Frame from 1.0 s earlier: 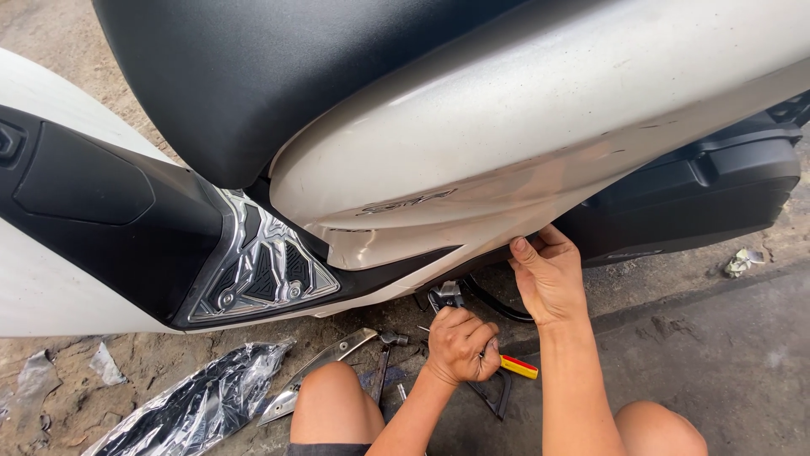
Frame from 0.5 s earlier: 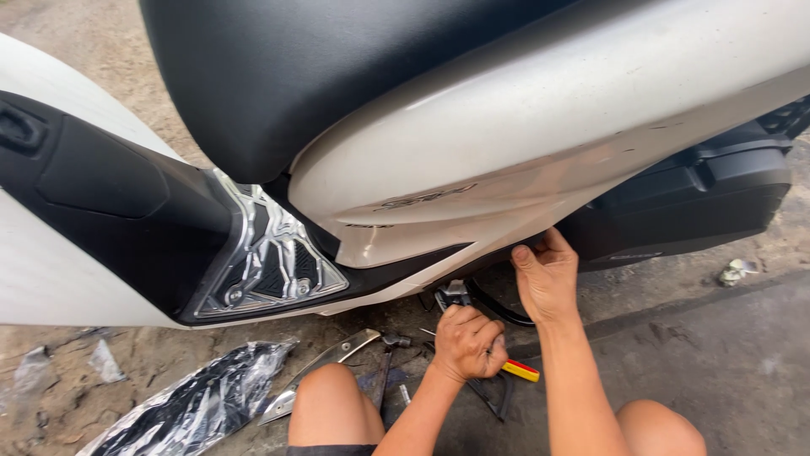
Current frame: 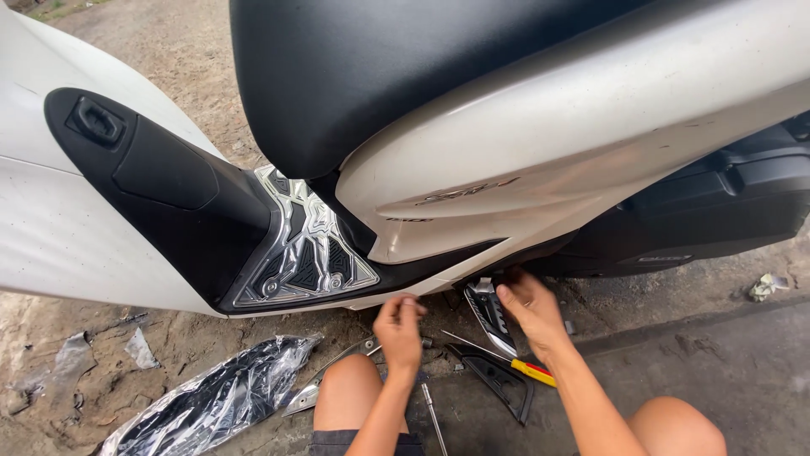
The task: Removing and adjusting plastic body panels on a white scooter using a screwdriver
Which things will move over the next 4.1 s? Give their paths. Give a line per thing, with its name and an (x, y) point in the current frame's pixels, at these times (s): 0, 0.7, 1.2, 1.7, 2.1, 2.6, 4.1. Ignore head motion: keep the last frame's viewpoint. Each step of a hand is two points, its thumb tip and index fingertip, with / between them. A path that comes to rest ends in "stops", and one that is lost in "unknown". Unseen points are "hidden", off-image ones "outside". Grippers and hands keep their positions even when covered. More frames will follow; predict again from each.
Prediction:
yellow and red screwdriver: (513, 362) (513, 362) (513, 362) (513, 362) (515, 349) (500, 309) (500, 309)
black triangular plastic panel: (501, 383) (501, 383) (501, 383) (501, 383) (501, 383) (465, 357) (409, 338)
left hand: (411, 302)/(418, 297) (376, 294)/(385, 293) (383, 311)/(384, 306) (337, 322)/(324, 292) (375, 329)/(348, 278) (388, 327)/(352, 280) (380, 325)/(348, 275)
right hand: (499, 293)/(521, 277) (499, 288)/(500, 282) (494, 288)/(496, 284) (427, 338)/(424, 335) (484, 366)/(497, 342) (483, 381)/(489, 345) (365, 327)/(361, 318)

